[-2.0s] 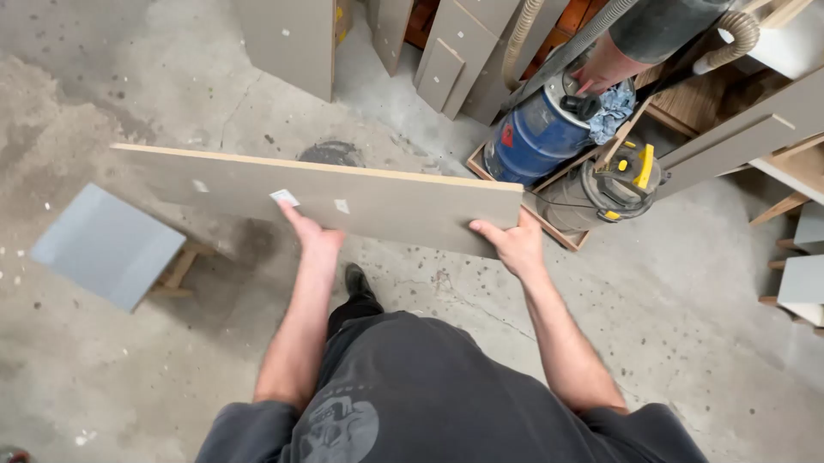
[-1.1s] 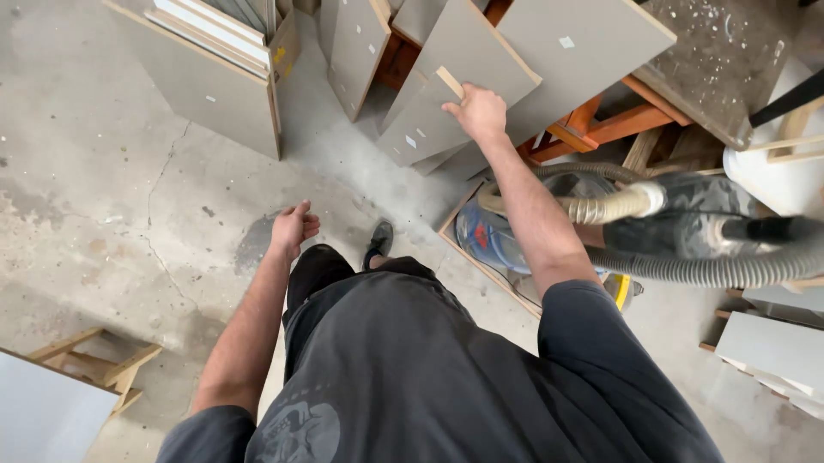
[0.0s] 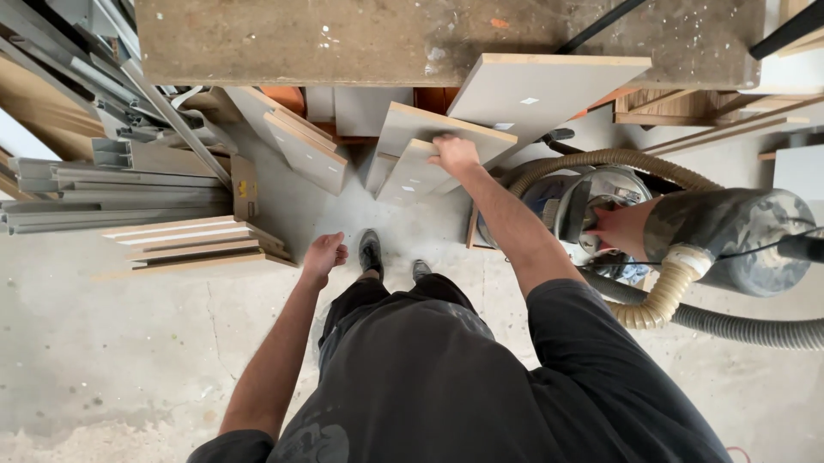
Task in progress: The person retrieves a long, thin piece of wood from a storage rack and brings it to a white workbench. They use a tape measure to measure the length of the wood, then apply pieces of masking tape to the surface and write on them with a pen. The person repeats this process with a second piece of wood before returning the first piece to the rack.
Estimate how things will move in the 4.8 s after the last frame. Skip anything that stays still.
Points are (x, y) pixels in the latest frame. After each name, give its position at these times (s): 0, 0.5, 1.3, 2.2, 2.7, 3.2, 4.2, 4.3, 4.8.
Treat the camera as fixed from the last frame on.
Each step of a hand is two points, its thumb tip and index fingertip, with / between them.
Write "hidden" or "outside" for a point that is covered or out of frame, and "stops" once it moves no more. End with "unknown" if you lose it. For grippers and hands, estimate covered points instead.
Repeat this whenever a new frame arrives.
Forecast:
left hand: (342, 233)/(341, 240) (361, 229)/(359, 235) outside outside outside outside outside outside outside
right hand: (429, 161)/(437, 148) (434, 158)/(441, 139) outside/(590, 442) outside outside outside outside outside outside

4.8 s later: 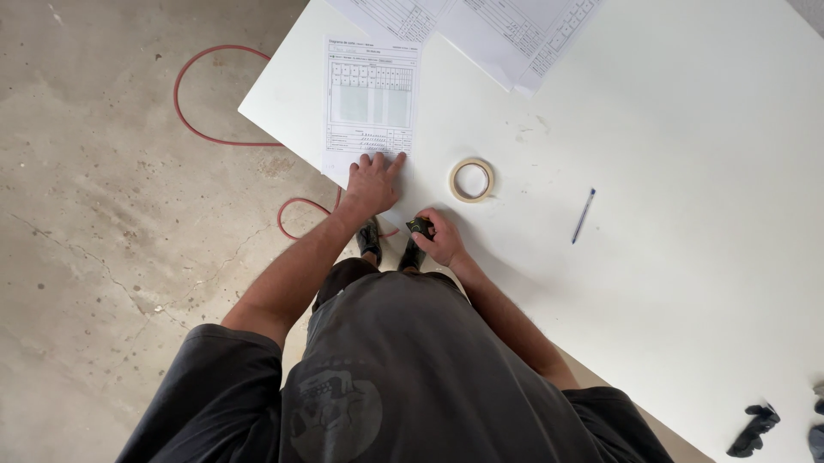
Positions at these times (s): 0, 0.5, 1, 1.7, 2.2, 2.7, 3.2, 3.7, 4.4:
yellow and black tape measure: (421, 228) (424, 219) (206, 226) outside outside outside outside outside outside
left hand: (389, 189)/(401, 157) (397, 194)/(394, 157) (190, 233)/(208, 228) outside outside outside outside outside outside
right hand: (410, 233)/(416, 217) (418, 222)/(420, 212) (202, 242)/(195, 217) outside outside outside outside outside outside

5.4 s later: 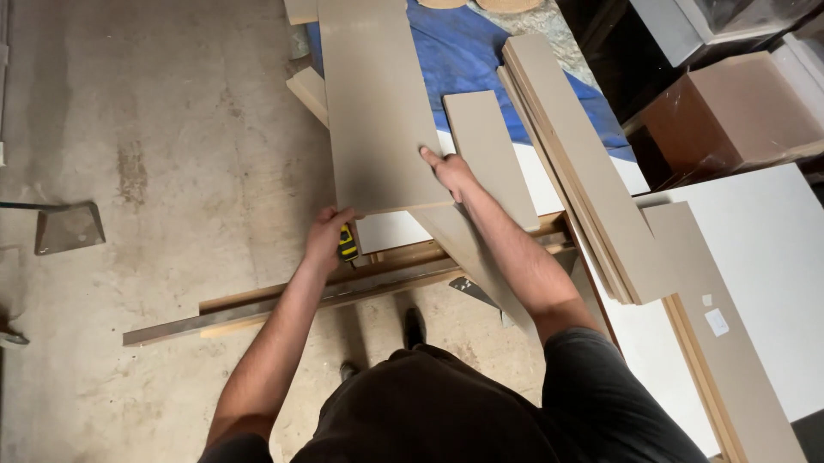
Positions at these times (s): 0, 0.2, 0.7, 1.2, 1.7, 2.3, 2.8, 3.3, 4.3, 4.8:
yellow and black tape measure: (346, 242) (356, 232) (367, 128) (372, 112) (337, 152) (346, 260) (367, 269) (358, 263) (437, 426) outside
long grey wood strip with white label: (444, 225) (444, 225) (444, 225) (444, 225) (444, 225) (444, 225) (444, 225) (444, 225) (465, 319) outside
wide grey board: (377, 103) (385, 75) (384, 7) (379, 26) (383, 52) (383, 52) (383, 52) (383, 52) hidden hidden
bunch of short grey wood strips: (309, 93) (309, 93) (309, 93) (309, 93) (375, 146) (368, 139) (426, 60) (406, 45) hidden hidden
left hand: (353, 208)/(349, 213) (359, 197)/(358, 200) (362, 101)/(364, 104) (368, 88)/(368, 95) (334, 112)/(330, 115) (347, 220)/(340, 220) (369, 234)/(369, 227) (367, 221)/(358, 221) (478, 406)/(483, 400) outside
right hand: (415, 148)/(436, 165) (422, 137)/(440, 151) (420, 39)/(433, 55) (420, 52)/(431, 62) (408, 208)/(417, 170) (424, 212)/(425, 175) (446, 112)/(452, 73) (430, 126)/(441, 96) (500, 462)/(548, 444) outside

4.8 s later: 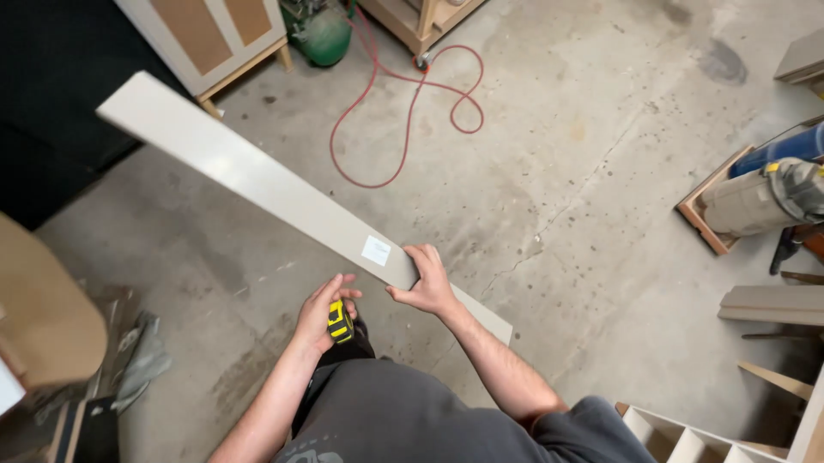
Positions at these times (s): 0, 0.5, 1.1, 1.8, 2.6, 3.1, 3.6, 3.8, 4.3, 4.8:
yellow and black tape measure: (340, 322) (434, 111) outside outside outside outside outside outside outside outside
long grey wood strip with white label: (328, 224) (535, 63) outside outside outside stops
left hand: (340, 276)/(352, 279) (439, 99)/(436, 112) outside outside outside outside outside outside outside outside
right hand: (389, 290)/(402, 251) (532, 121)/(559, 108) outside outside outside outside outside outside outside outside

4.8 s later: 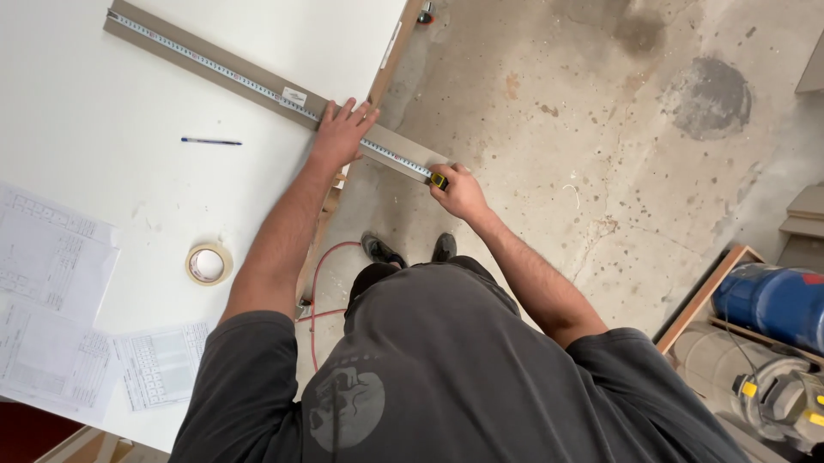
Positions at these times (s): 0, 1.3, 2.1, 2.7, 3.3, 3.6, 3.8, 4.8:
yellow and black tape measure: (438, 180) (397, 249) (290, 240) stops
roll of masking tape: (207, 264) (207, 264) (207, 264) (217, 260) (206, 289) (203, 291) (198, 283) (214, 206)
small piece of masking tape: hidden hidden hidden hidden hidden (195, 279) (190, 272) (202, 39)
left hand: (359, 157)/(376, 114) (248, 271)/(258, 256) (263, 299)/(256, 297) (252, 246)/(240, 247) (235, 282)/(228, 284) (214, 275)/(210, 274) (208, 265)/(207, 265) (223, 199)/(228, 199)
right hand: (432, 188)/(431, 169) (396, 258)/(382, 236) (250, 227)/(233, 219) (230, 229)/(230, 227) (210, 270)/(207, 268) (206, 264)/(200, 260) (206, 265)/(178, 252) (207, 41)/(207, 38)

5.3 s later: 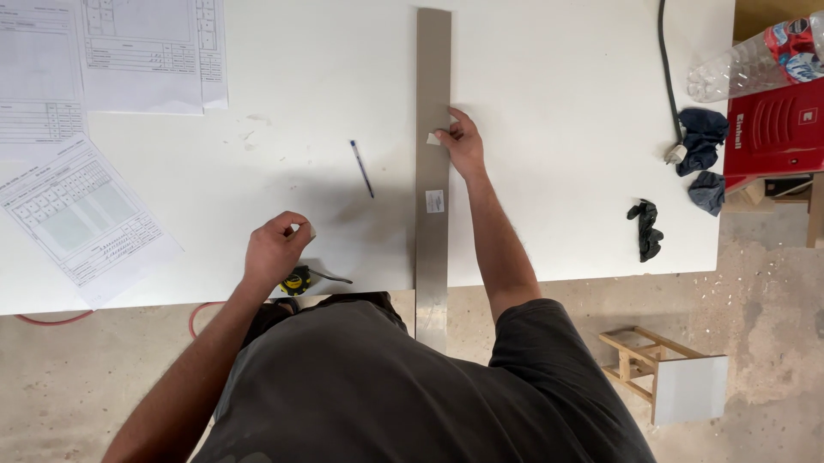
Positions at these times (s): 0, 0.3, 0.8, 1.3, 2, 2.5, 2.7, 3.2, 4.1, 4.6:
roll of masking tape: (300, 233) (305, 235) (308, 272) (315, 334) (381, 337) (375, 318) (359, 341) (354, 341) (359, 341) (361, 345)
small piece of masking tape: hidden hidden hidden hidden hidden (431, 276) (427, 257) (428, 247) (422, 246) (417, 243)
left hand: (305, 228)/(307, 230) (311, 235)/(313, 236) (314, 269)/(313, 252) (332, 333)/(330, 303) (388, 329)/(382, 326) (376, 293)/(377, 291) (364, 312)/(364, 310) (354, 316)/(356, 314) (360, 320)/(361, 321) (361, 326)/(362, 325)
right hand: (435, 132)/(450, 109) (420, 129)/(445, 104) (446, 126)/(456, 107) (332, 319)/(338, 318) (394, 333)/(392, 335) (433, 274)/(433, 275) (431, 254)/(428, 249) (423, 251)/(427, 242) (426, 241)/(434, 221) (423, 235)/(426, 224)

